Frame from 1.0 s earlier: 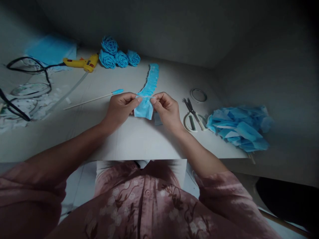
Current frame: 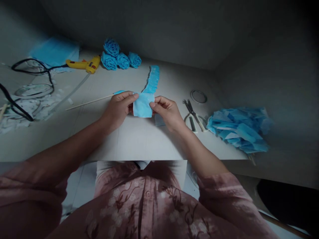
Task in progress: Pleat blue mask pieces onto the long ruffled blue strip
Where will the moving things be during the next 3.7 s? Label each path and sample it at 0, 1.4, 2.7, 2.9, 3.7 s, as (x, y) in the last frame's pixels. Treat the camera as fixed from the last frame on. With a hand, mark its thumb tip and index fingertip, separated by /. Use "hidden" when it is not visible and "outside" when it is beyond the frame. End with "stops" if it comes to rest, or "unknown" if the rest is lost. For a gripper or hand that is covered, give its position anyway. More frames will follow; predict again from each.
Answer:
left hand: (141, 94)/(136, 101) (148, 106)/(150, 106) (144, 107)/(143, 110) (144, 105)/(143, 109) (148, 106)/(145, 109)
right hand: (147, 103)/(150, 106) (147, 103)/(149, 105) (150, 101)/(145, 97) stops

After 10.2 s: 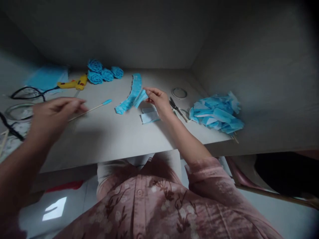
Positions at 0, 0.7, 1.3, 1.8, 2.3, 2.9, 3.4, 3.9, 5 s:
small blue and white mask piece: (141, 98) (130, 100) (135, 100) (137, 103) (135, 100) (135, 101) (137, 100) (135, 104) (131, 97)
left hand: (78, 101)/(85, 103) (136, 103)/(133, 90) (137, 100)/(135, 99) (131, 92)/(134, 93) (136, 96)/(133, 101) (130, 90)/(133, 103) (139, 105)/(137, 97) (138, 102)/(134, 106) (134, 97)/(132, 100)
right hand: (144, 90)/(143, 89) (146, 87)/(144, 87) (136, 97)/(140, 99) (137, 96)/(141, 99) (141, 87)/(141, 95) (137, 96)/(142, 104) (141, 93)/(143, 102) (136, 100)/(137, 104) (137, 100)/(140, 103)

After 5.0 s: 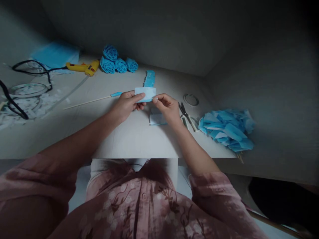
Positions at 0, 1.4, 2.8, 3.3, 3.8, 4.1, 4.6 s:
small blue and white mask piece: (145, 94) (151, 96) (147, 94) (148, 95) (151, 95) (151, 96) (153, 99)
left hand: (148, 95)/(145, 98) (148, 99)/(147, 87) (148, 98)/(144, 103) (147, 100)/(146, 106) (150, 100)/(147, 107) (149, 101)/(145, 103) (150, 99)/(147, 105)
right hand: (151, 99)/(153, 102) (148, 104)/(149, 89) (147, 106)/(146, 105) (150, 100)/(151, 102) (152, 99)/(153, 88) (151, 101)/(150, 87) (150, 99)/(150, 90)

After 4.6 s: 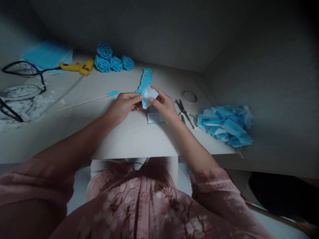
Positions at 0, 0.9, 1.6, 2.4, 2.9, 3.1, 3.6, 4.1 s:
small blue and white mask piece: (149, 97) (145, 104) (142, 104) (145, 102) (144, 103) (148, 101) (150, 97) (148, 98)
left hand: (146, 97)/(143, 103) (147, 98)/(142, 104) (142, 98)/(141, 101) (145, 96)/(143, 101) (144, 98)/(142, 100) (143, 98)/(143, 100) (149, 98)/(144, 105) (150, 103)/(143, 107)
right hand: (146, 97)/(146, 88) (150, 100)/(145, 100) (146, 100)/(142, 100) (144, 101)/(142, 94) (144, 100)/(141, 93) (144, 100)/(145, 89) (149, 96)/(151, 82) (147, 96)/(147, 85)

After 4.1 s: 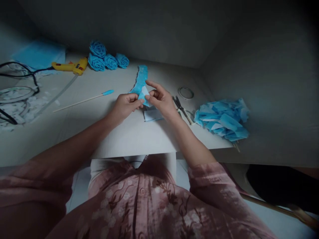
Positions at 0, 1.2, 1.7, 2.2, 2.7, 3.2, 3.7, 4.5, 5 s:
small blue and white mask piece: (145, 96) (140, 93) (142, 93) (142, 94) (146, 102) (147, 105) (147, 104) (144, 102) (144, 105)
left hand: (146, 101)/(140, 106) (145, 98)/(139, 101) (145, 99)/(139, 103) (145, 100)/(139, 104) (147, 108)/(140, 111) (148, 109)/(140, 111) (148, 109)/(141, 111) (147, 104)/(141, 107) (146, 107)/(141, 109)
right hand: (143, 94)/(143, 82) (141, 102)/(143, 102) (141, 99)/(141, 86) (142, 99)/(140, 85) unknown

